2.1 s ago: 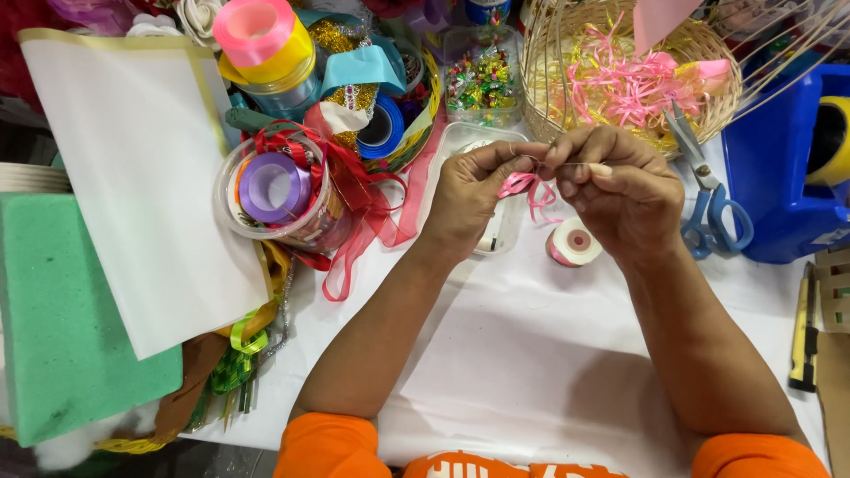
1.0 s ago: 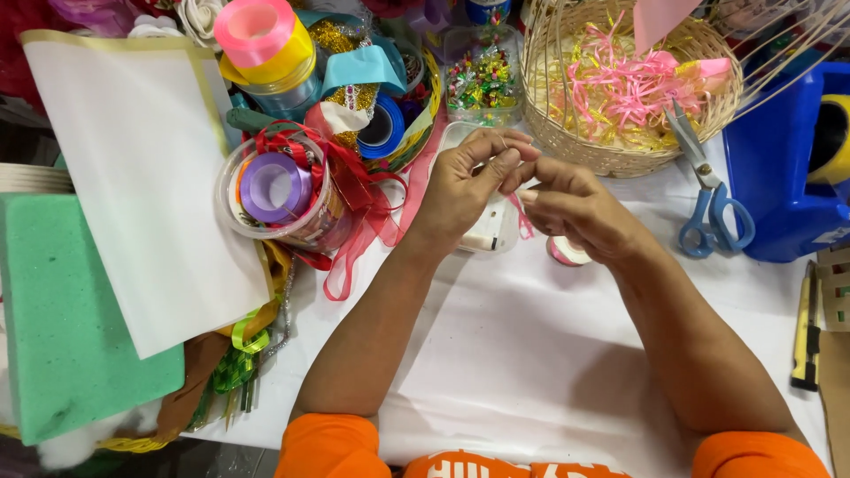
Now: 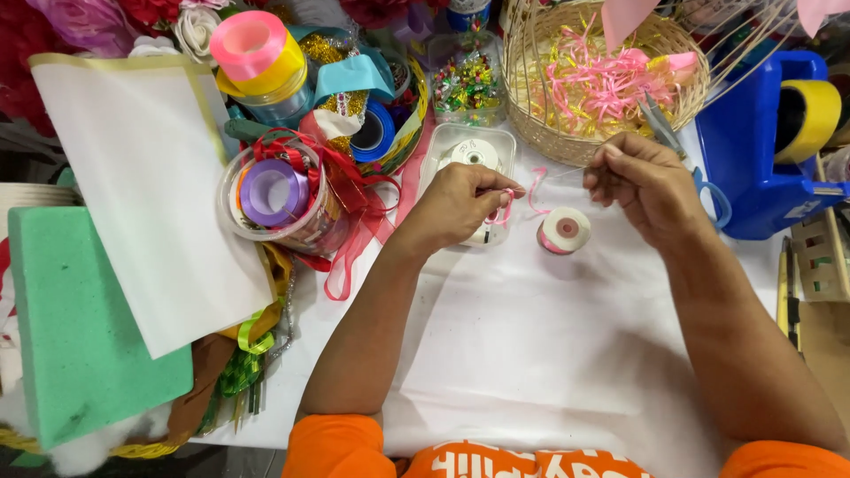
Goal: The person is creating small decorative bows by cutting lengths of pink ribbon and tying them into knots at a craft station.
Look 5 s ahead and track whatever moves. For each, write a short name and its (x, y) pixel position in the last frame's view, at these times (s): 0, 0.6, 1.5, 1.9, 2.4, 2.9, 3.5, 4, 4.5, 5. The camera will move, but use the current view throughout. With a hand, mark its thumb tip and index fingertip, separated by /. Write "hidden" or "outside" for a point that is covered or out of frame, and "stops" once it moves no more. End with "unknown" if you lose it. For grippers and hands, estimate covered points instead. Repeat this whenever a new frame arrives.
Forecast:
thin pink ribbon bow: (505, 204) (519, 198) (504, 176) (509, 184) (507, 186) (512, 186) (511, 178) (539, 158) (547, 153) (552, 158)
blue-handled scissors: (680, 159) (682, 166) (564, 288) (559, 276) (555, 265) (560, 263) (651, 180) (663, 169) (652, 142) (652, 142)
left hand: (506, 195)/(522, 192) (520, 198)/(522, 181) (502, 165)/(500, 160) (507, 175)/(505, 169) (504, 173)/(502, 165) (509, 176)/(507, 167) (508, 167)/(519, 148) (527, 155)/(532, 133) (534, 146)/(540, 131) (538, 152)/(556, 147)
right hand: (604, 152)/(599, 165) (685, 214)/(713, 198) (621, 342)/(574, 346) (605, 325)/(562, 328) (593, 311)/(565, 318) (591, 313)/(577, 320) (640, 229)/(666, 223) (667, 217)/(691, 206) (635, 200)/(641, 201) (585, 175)/(578, 185)

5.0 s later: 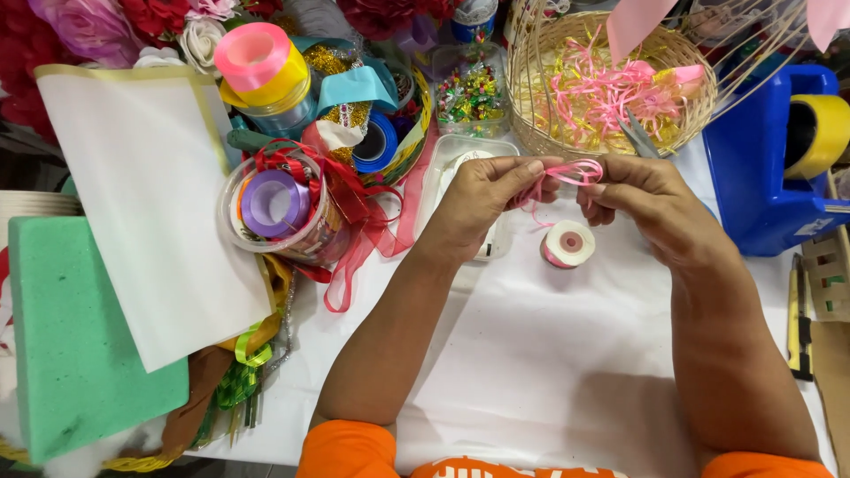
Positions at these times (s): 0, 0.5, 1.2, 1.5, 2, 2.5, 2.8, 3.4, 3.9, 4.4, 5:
thin pink ribbon bow: (555, 173) (558, 180) (564, 188) (562, 185) (541, 164) (539, 164) (545, 174) (558, 198) (552, 173) (559, 185) (572, 198)
left hand: (541, 166)/(560, 161) (555, 180)/(560, 179) (566, 188)/(574, 194) (562, 184)/(571, 189) (546, 154)/(554, 155) (537, 150)/(547, 153) (543, 165)/(546, 169) (555, 200)/(560, 199) (549, 176)/(552, 177) (563, 184)/(563, 199) (574, 201)/(581, 204)
right hand: (589, 190)/(582, 200) (584, 207)/(593, 220) (604, 182)/(597, 194) (591, 190)/(590, 166) (545, 217)/(530, 212) (553, 212)/(550, 220) (579, 201)/(571, 212) (604, 205)/(605, 216) (586, 184)/(584, 162) (582, 197)/(577, 175) (592, 194)/(587, 183)

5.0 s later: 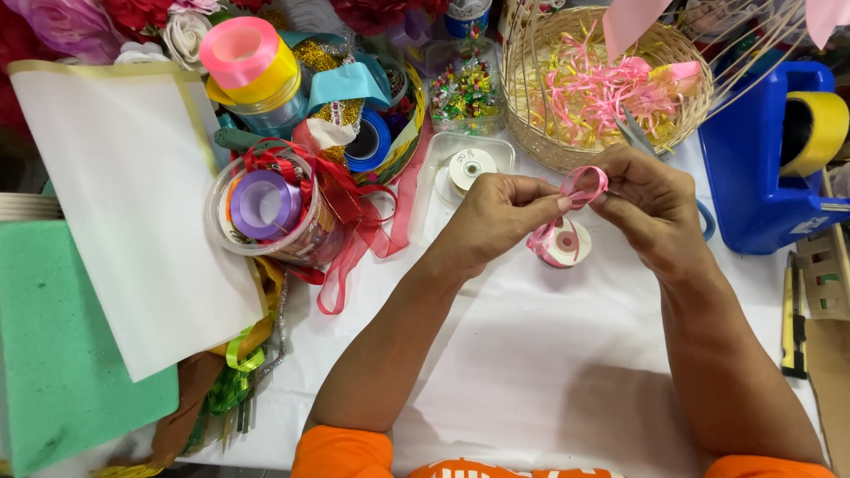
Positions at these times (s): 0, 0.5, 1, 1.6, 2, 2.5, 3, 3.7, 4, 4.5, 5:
thin pink ribbon bow: (568, 198) (550, 174) (561, 189) (573, 189) (576, 188) (571, 186) (562, 177) (544, 170) (543, 158) (553, 168) (556, 174)
left hand: (570, 202)/(577, 205) (547, 176)/(555, 172) (561, 186)/(567, 197) (569, 190)/(572, 196) (576, 189)/(573, 188) (573, 187)/(570, 193) (556, 171)/(558, 172) (539, 160)/(538, 161) (528, 152)/(528, 153) (546, 164)/(543, 159) (551, 169)/(550, 160)
right hand: (589, 194)/(583, 183) (600, 187)/(603, 178) (577, 188)/(581, 179) (576, 183)/(580, 180) (583, 184)/(591, 186) (585, 185)/(582, 183) (574, 185)/(576, 182) (555, 197)/(554, 190) (585, 162)/(571, 167) (546, 196)/(541, 202) (551, 201)/(541, 202)

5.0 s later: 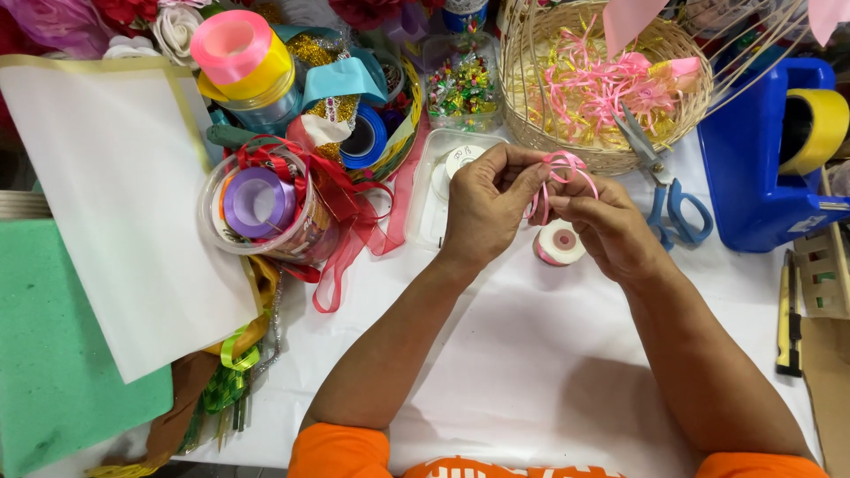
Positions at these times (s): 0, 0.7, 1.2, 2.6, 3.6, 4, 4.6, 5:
thin pink ribbon bow: (554, 173) (556, 170) (555, 171) (562, 180) (544, 170) (541, 171) (556, 179) (570, 178)
left hand: (549, 168)/(548, 159) (549, 166)/(550, 162) (548, 168)/(551, 163) (555, 179)/(561, 162) (544, 161)/(546, 155) (539, 164)/(538, 164) (545, 170)/(552, 161) (544, 194)/(554, 161)
right hand: (549, 199)/(539, 201) (548, 204)/(541, 207) (555, 211)/(550, 220) (602, 161)/(555, 199) (556, 204)/(553, 221) (550, 200)/(546, 219) (555, 180)/(548, 181) (573, 171)/(567, 173)

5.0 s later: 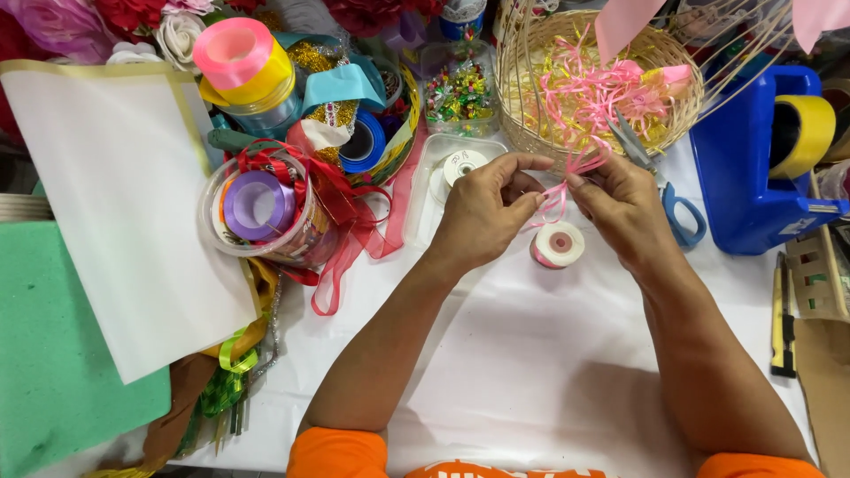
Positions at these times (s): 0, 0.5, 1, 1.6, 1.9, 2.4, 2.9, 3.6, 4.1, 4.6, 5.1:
thin pink ribbon bow: (564, 182) (567, 184) (571, 180) (557, 194) (555, 194) (557, 186) (554, 184) (550, 175) (552, 199) (556, 213) (558, 205)
left hand: (539, 198)/(548, 166) (542, 191)/(555, 157) (548, 189)/(559, 173) (537, 182)/(545, 159) (563, 189)/(563, 176) (536, 166)/(546, 169) (536, 165)/(539, 172) (528, 156)/(530, 163) (526, 168)/(528, 180) (527, 165)/(533, 185) (547, 181)/(529, 206)
right hand: (568, 175)/(562, 177) (570, 180)/(568, 185) (577, 173)/(575, 183) (563, 200)/(557, 203) (548, 208)/(539, 215) (567, 188)/(558, 201) (577, 175)/(574, 159) (568, 193)/(566, 186) (610, 206)/(599, 202) (622, 219)/(614, 223) (596, 190)/(607, 210)

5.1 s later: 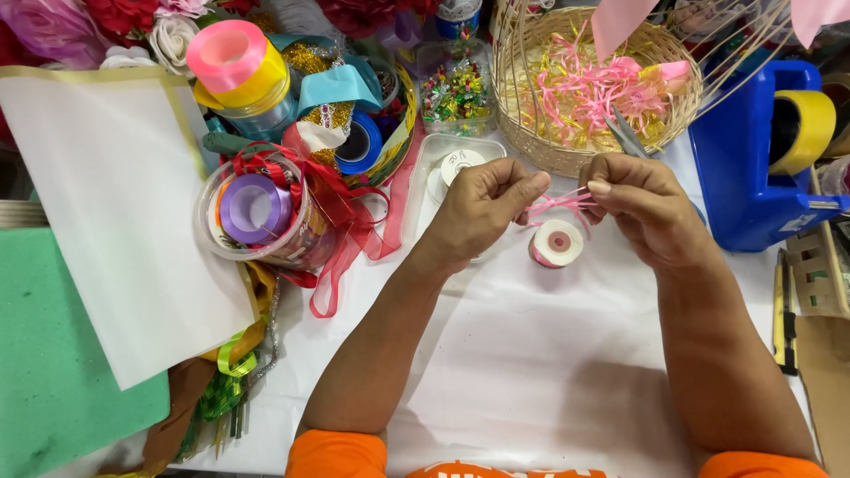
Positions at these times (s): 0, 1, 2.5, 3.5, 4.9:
thin pink ribbon bow: (555, 203) (578, 207) (546, 180) (539, 175) (546, 185)
left hand: (544, 179)/(526, 205) (563, 211)/(549, 225) (540, 189)/(542, 188) (539, 167)/(541, 162) (534, 188)/(536, 185)
right hand: (593, 187)/(605, 207) (598, 186)/(622, 212) (592, 165)/(574, 173) (553, 189)/(530, 174) (597, 168)/(561, 179)

